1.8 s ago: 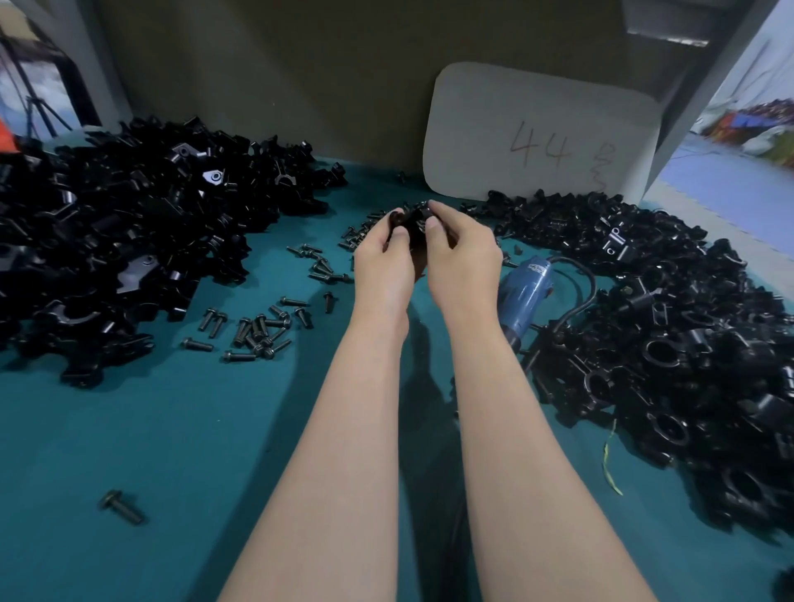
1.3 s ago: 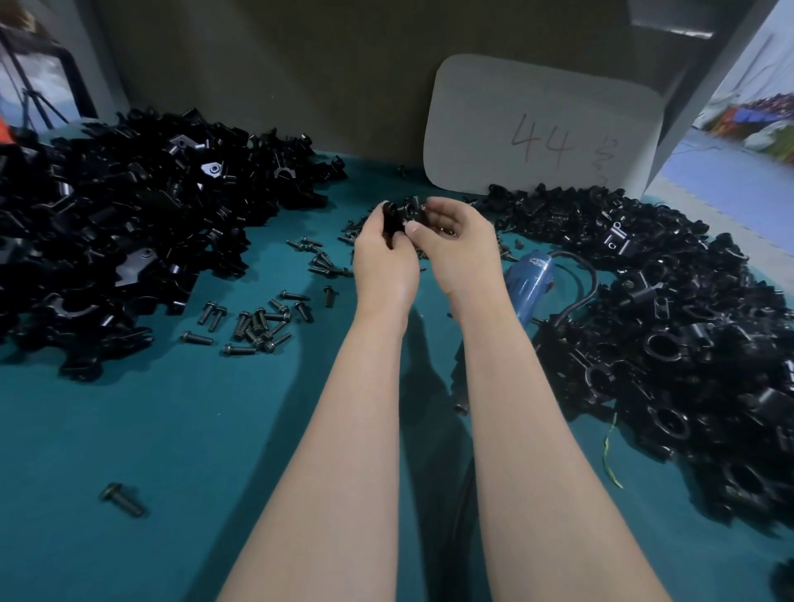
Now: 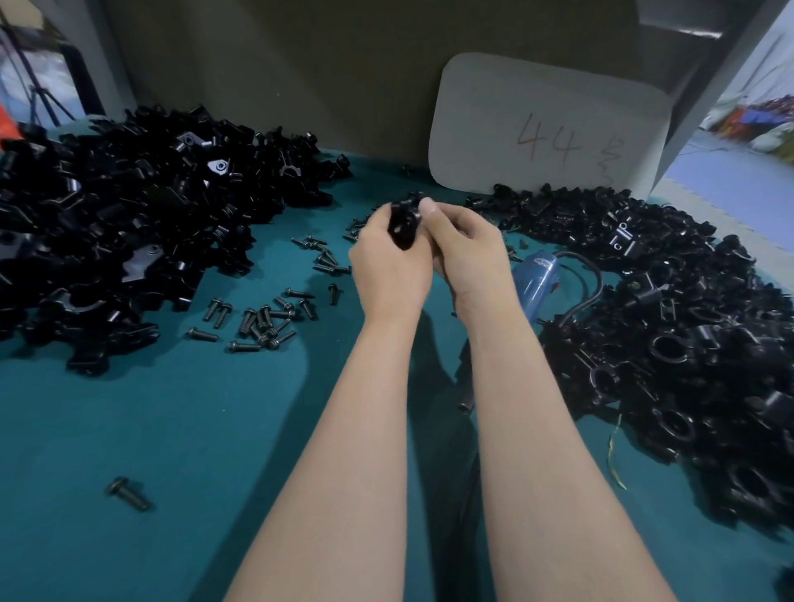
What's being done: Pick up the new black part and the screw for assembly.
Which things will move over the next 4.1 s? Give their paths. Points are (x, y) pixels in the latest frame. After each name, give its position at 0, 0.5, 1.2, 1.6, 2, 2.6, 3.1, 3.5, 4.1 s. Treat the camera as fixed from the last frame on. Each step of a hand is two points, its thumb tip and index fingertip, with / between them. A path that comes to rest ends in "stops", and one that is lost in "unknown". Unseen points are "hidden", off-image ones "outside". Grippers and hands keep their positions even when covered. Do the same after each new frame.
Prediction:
black metal clamp assembly: (406, 221) (330, 177) (390, 231) (403, 230) (410, 235) (408, 232) (410, 244) (414, 245) (388, 233)
left hand: (420, 216)/(420, 216) (350, 176)/(354, 178) (401, 223)/(389, 215) (412, 230)/(396, 209) (414, 240)/(404, 217) (417, 227)/(403, 222) (410, 242)/(408, 259) (414, 234)/(406, 254) (403, 225)/(403, 232)
right hand: (423, 208)/(416, 208) (362, 293)/(350, 305) (423, 217)/(425, 220) (429, 224)/(423, 224) (428, 221)/(423, 221) (429, 212)/(428, 211) (429, 223)/(427, 219) (430, 218)/(434, 232) (446, 205)/(431, 234)

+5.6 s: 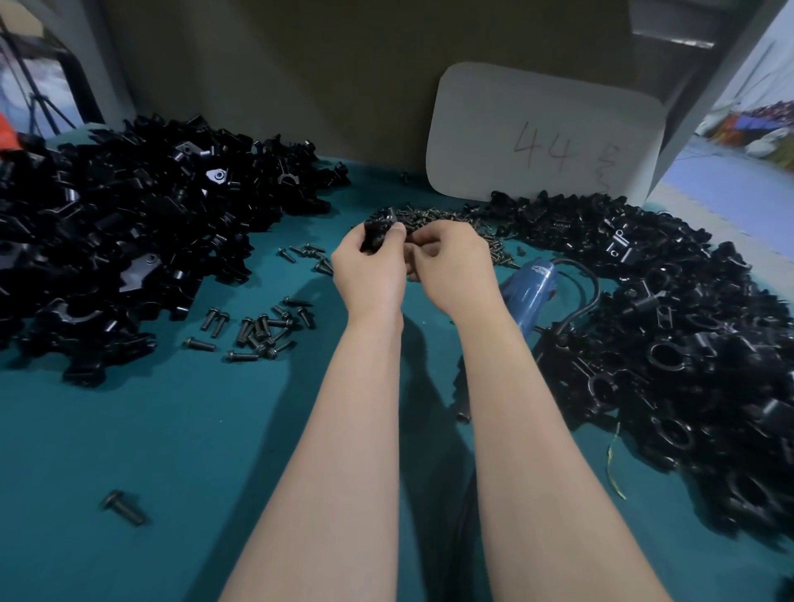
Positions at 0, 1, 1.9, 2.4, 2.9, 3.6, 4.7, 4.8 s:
black metal clamp assembly: (378, 232) (381, 236) (404, 235) (407, 233) (398, 250) (404, 246) (397, 256) (401, 261)
left hand: (395, 229)/(400, 234) (400, 229)/(400, 226) (418, 236)/(411, 217) (420, 235)/(413, 216) (416, 243)/(399, 236) (420, 233)/(402, 243) (413, 242)/(401, 260) (407, 238)/(401, 258)
right hand: (412, 242)/(403, 245) (411, 246)/(409, 245) (404, 245)/(409, 216) (396, 240)/(411, 217) (414, 235)/(410, 228) (423, 224)/(419, 223) (474, 217)/(483, 214) (486, 256)/(529, 246)

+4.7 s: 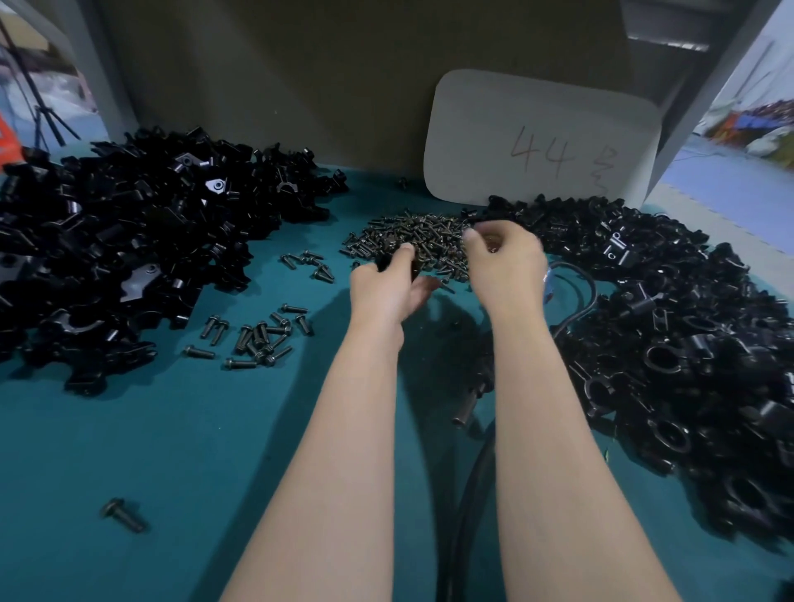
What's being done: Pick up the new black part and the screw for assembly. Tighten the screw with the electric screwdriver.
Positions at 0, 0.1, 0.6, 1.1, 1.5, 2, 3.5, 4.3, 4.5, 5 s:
black metal clamp assembly: (395, 262) (398, 267) (401, 272) (357, 257) (366, 261) (376, 264) (387, 270) (385, 271) (385, 274) (382, 279)
blue electric screwdriver: (484, 366) (484, 366) (510, 319) (501, 236) (536, 245) (537, 251) (556, 248) (549, 244) (551, 239) (550, 215)
left hand: (409, 248)/(399, 266) (403, 244)/(398, 264) (406, 250)/(408, 264) (375, 251)/(365, 262) (380, 250)/(374, 270) (390, 263)/(376, 280) (399, 274)/(386, 292) (397, 274)/(382, 291) (398, 276)/(386, 295) (395, 284)/(381, 300)
right hand: (469, 222)/(479, 220) (482, 261)/(525, 250) (492, 309)/(509, 304) (508, 204)/(515, 204) (560, 218)/(562, 228) (599, 208)/(571, 224) (592, 216)/(574, 233) (584, 214)/(569, 232) (581, 206)/(569, 219) (577, 185)/(568, 186)

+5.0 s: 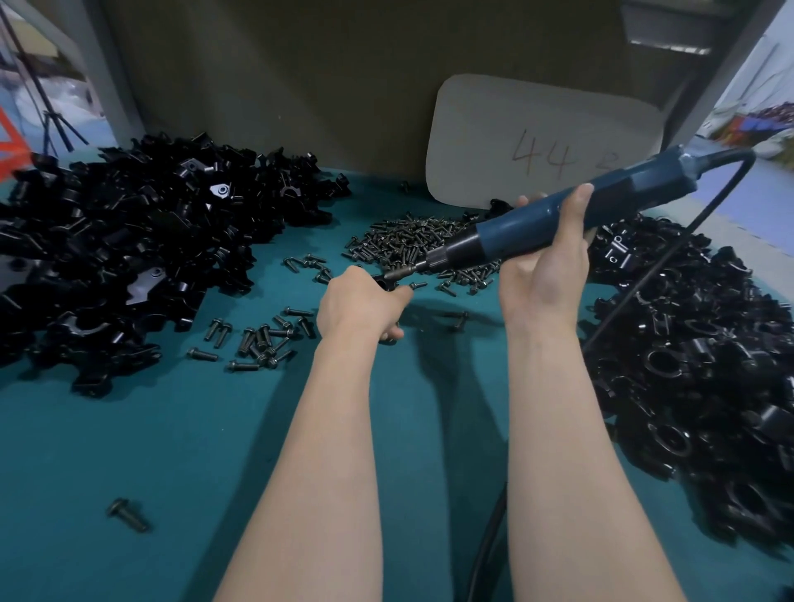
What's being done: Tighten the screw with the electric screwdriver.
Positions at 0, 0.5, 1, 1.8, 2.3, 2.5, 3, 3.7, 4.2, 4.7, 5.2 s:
black metal clamp assembly: (383, 283) (382, 285) (386, 288) (359, 258) (349, 261) (355, 260) (353, 261) (353, 262) (356, 265) (395, 296) (364, 252)
blue electric screwdriver: (546, 221) (547, 222) (564, 212) (553, 213) (546, 190) (550, 186) (542, 181) (539, 180) (533, 149) (554, 164) (508, 248)
left hand: (396, 288)/(383, 303) (402, 291)/(389, 306) (400, 293)/(386, 309) (364, 247)/(370, 256) (353, 256)/(359, 265) (361, 254)/(367, 263) (360, 255)/(348, 264) (362, 255)/(348, 264) (367, 260)/(359, 269) (395, 271)/(394, 277) (368, 241)/(378, 237)
right hand: (576, 190)/(568, 190) (583, 185)/(567, 182) (598, 176)/(582, 175) (581, 170)/(576, 175) (547, 159)/(562, 154) (543, 156)/(559, 152) (526, 151)/(536, 153) (519, 152)/(534, 150) (502, 139)/(514, 114) (528, 149)/(533, 110) (507, 177)/(501, 195)

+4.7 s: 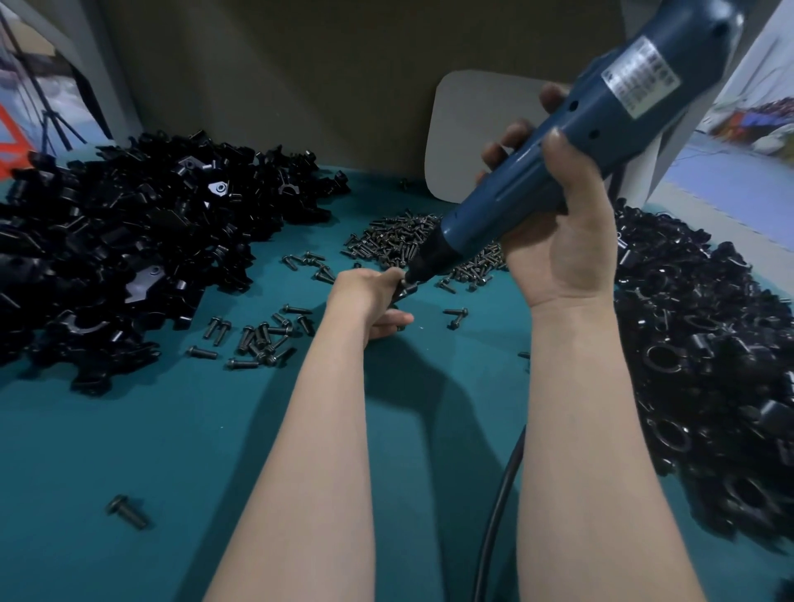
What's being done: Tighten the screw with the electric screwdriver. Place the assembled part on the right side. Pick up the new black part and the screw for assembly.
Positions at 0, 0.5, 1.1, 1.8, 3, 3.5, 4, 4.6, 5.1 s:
black metal clamp assembly: (395, 293) (364, 249) (417, 239) (707, 287) hidden hidden hidden hidden hidden
blue electric screwdriver: (552, 159) (507, 244) (476, 318) (487, 309) stops
black metal bracket: hidden hidden hidden hidden hidden (348, 191) (490, 201) (502, 200) (435, 213)
left hand: (395, 268)/(394, 274) (368, 238)/(377, 234) (436, 240)/(419, 227) (693, 292)/(684, 293) (221, 185)/(232, 174) (339, 190)/(325, 161) (506, 195)/(492, 204) (511, 204)/(496, 191) (436, 201)/(449, 203)
right hand: (526, 145)/(531, 105) (505, 173)/(500, 191) (471, 287)/(487, 270) (740, 300)/(734, 284) (250, 228)/(259, 212) (368, 173)/(361, 186) (555, 227)/(578, 208) (540, 243)/(557, 256) (480, 219)/(502, 219)

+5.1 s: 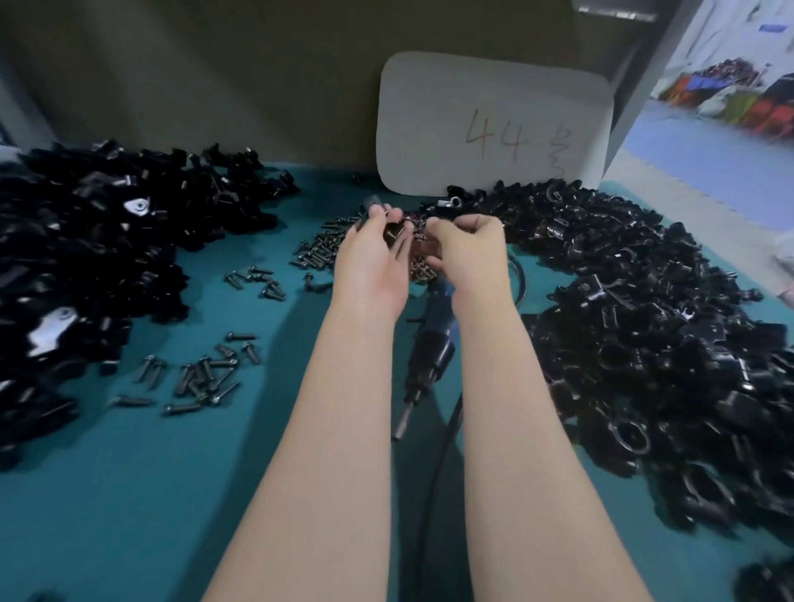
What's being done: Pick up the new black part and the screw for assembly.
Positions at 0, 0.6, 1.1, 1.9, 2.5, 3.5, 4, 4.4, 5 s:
black metal bracket: (382, 220) (331, 261) (342, 255) (354, 252) (357, 254) (350, 231) (363, 232) stops
small black clamp piece: (429, 242) (386, 258) (384, 253) (368, 251) (410, 236) (378, 213) (381, 216) stops
left hand: (382, 208)/(396, 208) (346, 253)/(338, 248) (364, 247)/(358, 252) (335, 254)/(353, 235) (346, 261)/(360, 240) (377, 222)/(360, 216) (381, 232)/(369, 210) (382, 237)/(368, 208) (383, 240)/(371, 210)
right hand: (431, 222)/(454, 220) (395, 255)/(382, 240) (391, 252)/(384, 236) (369, 253)/(359, 235) (409, 245)/(396, 220) (391, 229)/(378, 227) (393, 238)/(377, 229) stops

